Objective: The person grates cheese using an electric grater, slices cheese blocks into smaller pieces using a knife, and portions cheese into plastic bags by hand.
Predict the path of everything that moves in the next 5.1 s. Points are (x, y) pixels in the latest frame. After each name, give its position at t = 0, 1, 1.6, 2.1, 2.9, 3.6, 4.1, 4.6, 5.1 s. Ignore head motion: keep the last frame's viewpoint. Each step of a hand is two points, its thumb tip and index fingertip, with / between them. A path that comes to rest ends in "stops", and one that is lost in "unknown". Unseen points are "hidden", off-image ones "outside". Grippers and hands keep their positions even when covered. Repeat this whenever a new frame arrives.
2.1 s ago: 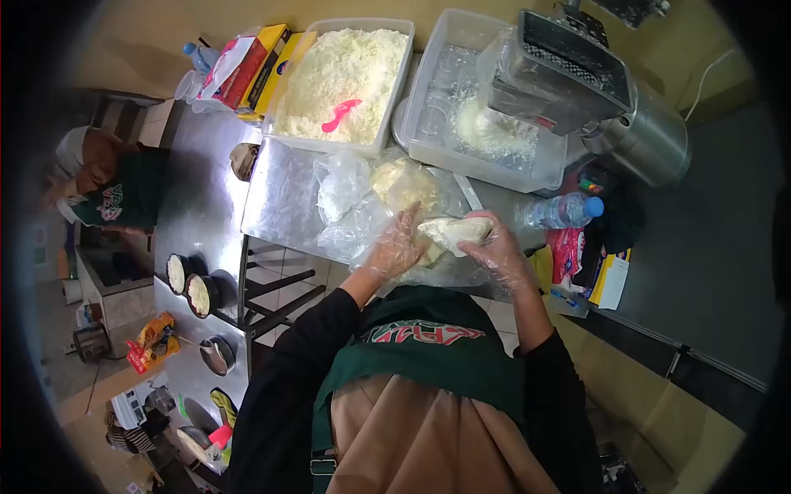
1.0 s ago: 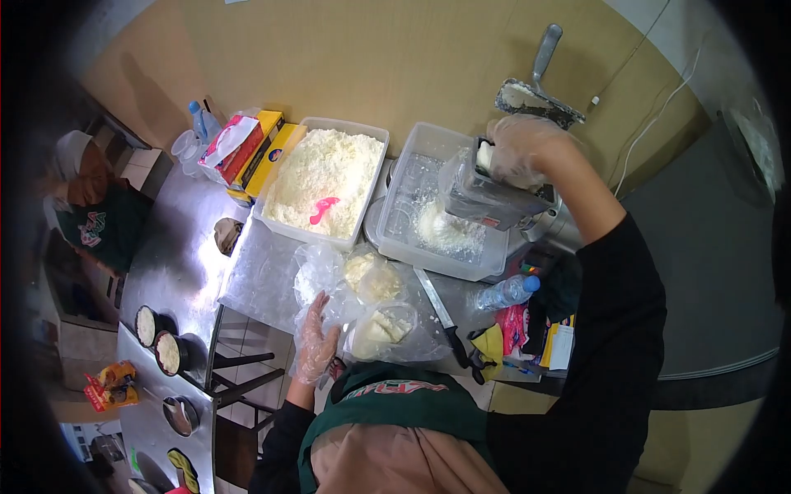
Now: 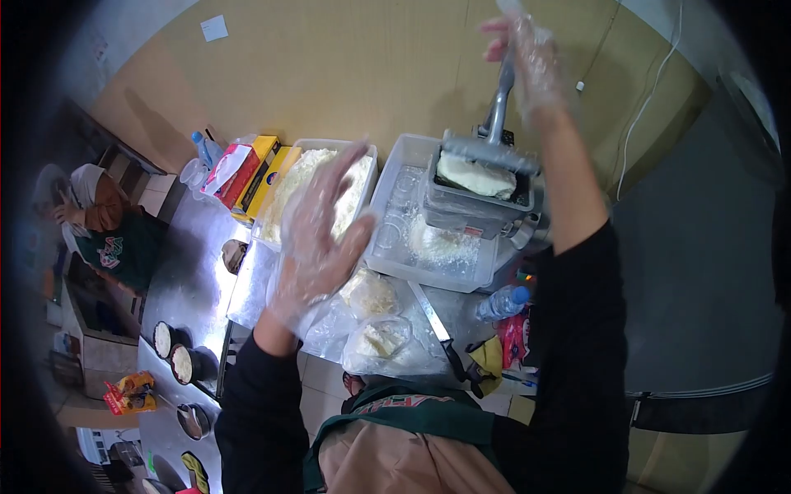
metal grater pusher with lever handle: (491, 152) (484, 180) hidden hidden hidden hidden hidden hidden hidden
left hand: (375, 212)/(361, 144) (431, 166)/(405, 123) (563, 95)/(549, 86) (552, 121)/(545, 109) (544, 135)/(542, 126) (543, 152)/(544, 145) (536, 163)/(538, 155) (533, 168)/(536, 158) (530, 171)/(533, 161)
right hand: (513, 9)/(499, 33) (498, 86)/(491, 118) (498, 107)/(502, 106) (483, 128)/(497, 113) (475, 147)/(488, 131) (470, 157)/(484, 140) (467, 163)/(483, 145) (465, 167)/(480, 149) (464, 175)/(479, 155)

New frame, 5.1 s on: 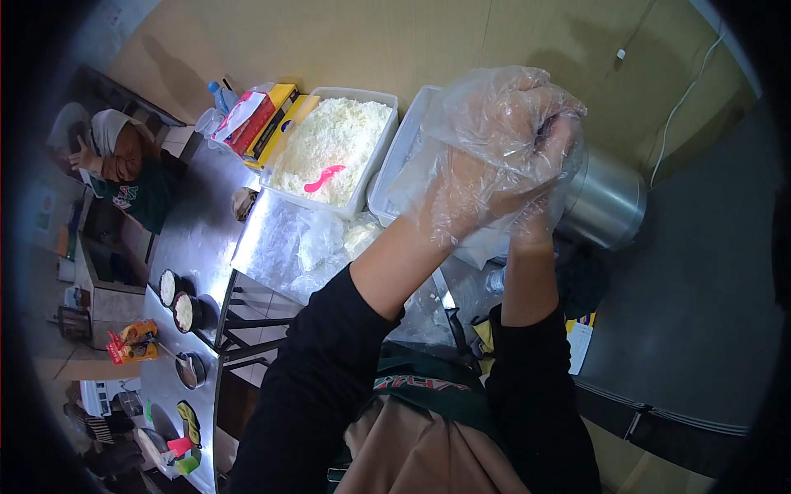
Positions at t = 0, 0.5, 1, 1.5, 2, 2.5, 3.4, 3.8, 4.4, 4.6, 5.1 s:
left hand: (561, 121)/(566, 112) (560, 127)/(564, 115) (555, 130)/(561, 121) (556, 139)/(561, 128) (558, 150)/(564, 123) (333, 221)/(331, 184) (438, 297)/(435, 295) (439, 300)/(435, 299) (426, 188)/(417, 191) (430, 182)/(424, 177) (563, 151)/(563, 140)
right hand: (482, 122)/(502, 103) (483, 127)/(502, 111) (505, 150)/(514, 135) (505, 152)/(507, 141) (495, 132)/(490, 126) (502, 118)/(485, 124) (503, 117)/(487, 136) (499, 120)/(486, 137) (500, 124)/(484, 126) (504, 128)/(488, 134) (515, 147)/(492, 141)

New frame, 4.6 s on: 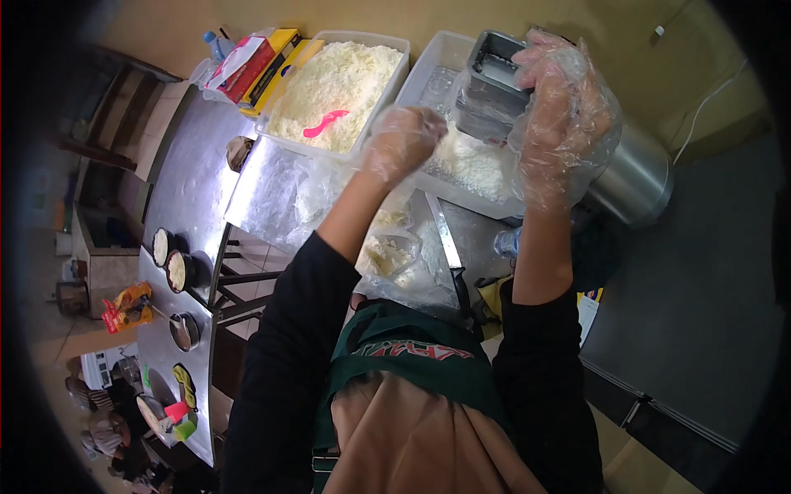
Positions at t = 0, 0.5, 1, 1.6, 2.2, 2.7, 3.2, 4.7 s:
metal grater pusher with lever handle: (503, 69) hidden hidden (510, 73) (511, 78) (522, 71) (533, 73) (645, 88)
left hand: (445, 129)/(438, 123) (620, 108)/(618, 95) (595, 105)/(600, 104) (584, 121)/(589, 121) (577, 143)/(574, 135) (579, 131)/(579, 109) (251, 188)/(252, 157) (371, 280)/(379, 264)
right hand: (550, 69)/(527, 75) (563, 93)/(531, 85) (575, 111)/(532, 83) (564, 103)/(529, 75) (548, 118)/(519, 99) (539, 123)/(517, 114) (535, 102)/(510, 117) unknown

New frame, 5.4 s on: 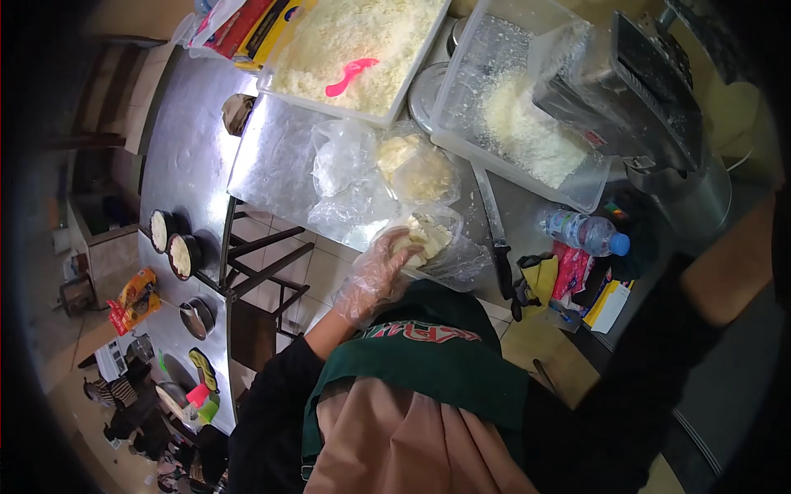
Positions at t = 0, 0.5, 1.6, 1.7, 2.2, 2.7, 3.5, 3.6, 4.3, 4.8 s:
metal grater pusher with lever handle: (707, 31) hidden hidden hidden hidden hidden hidden hidden hidden (673, 11)
crumbly white cheese chunk: (431, 235) (416, 229) (425, 225) (425, 223) (431, 224) (434, 226) (676, 135) (714, 86) (627, 80) (627, 80)
left hand: (402, 283)/(422, 252) (405, 280)/(418, 251) (402, 278)/(419, 253) (401, 279)/(419, 255) (399, 285)/(406, 240) (359, 267)/(348, 220) (340, 247)/(312, 201) (339, 248)/(310, 202) (356, 257)/(324, 214) (413, 234)/(352, 126)
right hand: (748, 154)/(724, 92) (420, 235)/(424, 222) (422, 248)/(430, 214) (419, 249)/(427, 211) (419, 238)/(431, 212) (421, 245)/(441, 217) (689, 210)/(679, 103) (727, 142)/(711, 59) (667, 81)/(661, 47) unknown

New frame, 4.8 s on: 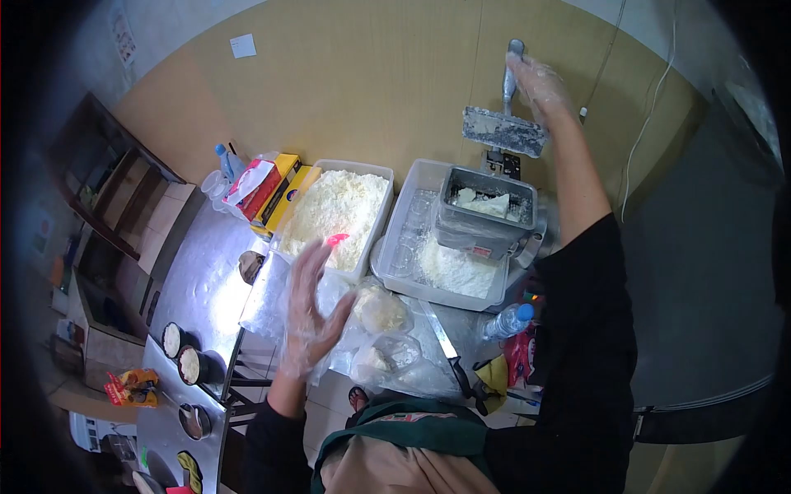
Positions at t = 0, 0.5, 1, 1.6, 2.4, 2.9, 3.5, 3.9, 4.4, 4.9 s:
metal grater pusher with lever handle: (504, 131) hidden hidden hidden hidden hidden (465, 192) stops
left hand: (353, 295)/(327, 248) (548, 159)/(536, 126) (539, 170)/(527, 156) (532, 195)/(526, 185) (520, 215)/(521, 205) (517, 224)/(519, 214) (511, 231)/(515, 224) (508, 236)/(512, 229) (511, 245)/(509, 235) (509, 243)/(509, 234)
right hand: (505, 60)/(515, 67) (505, 152)/(508, 126) (496, 166)/(504, 141) (491, 196)/(508, 170) (476, 220)/(500, 188) (482, 222)/(498, 195) (481, 221)/(490, 202) (480, 219)/(483, 205) (477, 218)/(473, 211) (477, 215)/(467, 214)

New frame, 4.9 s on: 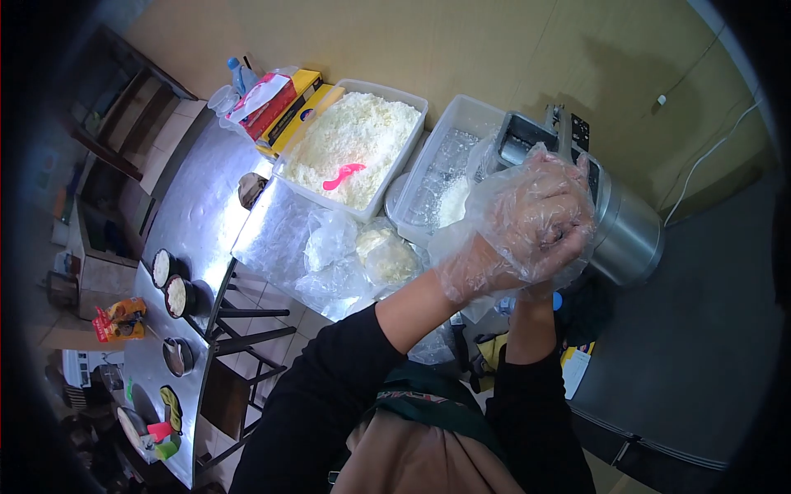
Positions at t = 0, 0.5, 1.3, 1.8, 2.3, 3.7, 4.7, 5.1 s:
metal grater pusher with lever handle: (523, 149) (532, 149) (542, 146) (577, 154) (617, 139) (596, 87) stops
rounded white cheese chunk: hidden (368, 318) (368, 318) (372, 320) (380, 317) (370, 318) (397, 322) (401, 321)
clear plastic cheese bag: (431, 347) (431, 347) (431, 347) (371, 320) (377, 317) (372, 319) (377, 332) (394, 339)
left hand: (577, 234)/(580, 223) (402, 215)/(393, 155) (313, 299)/(305, 267) (351, 338)/(362, 314) (355, 330)/(358, 323) (334, 338)/(333, 335) (351, 337)/(352, 332) (361, 340)/(359, 336)
right hand: (547, 186)/(528, 179) (577, 159)/(551, 154) (556, 192)/(534, 184) (668, 89)/(646, 102) (667, 44)/(670, 50) (353, 338)/(371, 304) (384, 328)/(393, 304) (409, 327)/(400, 302)

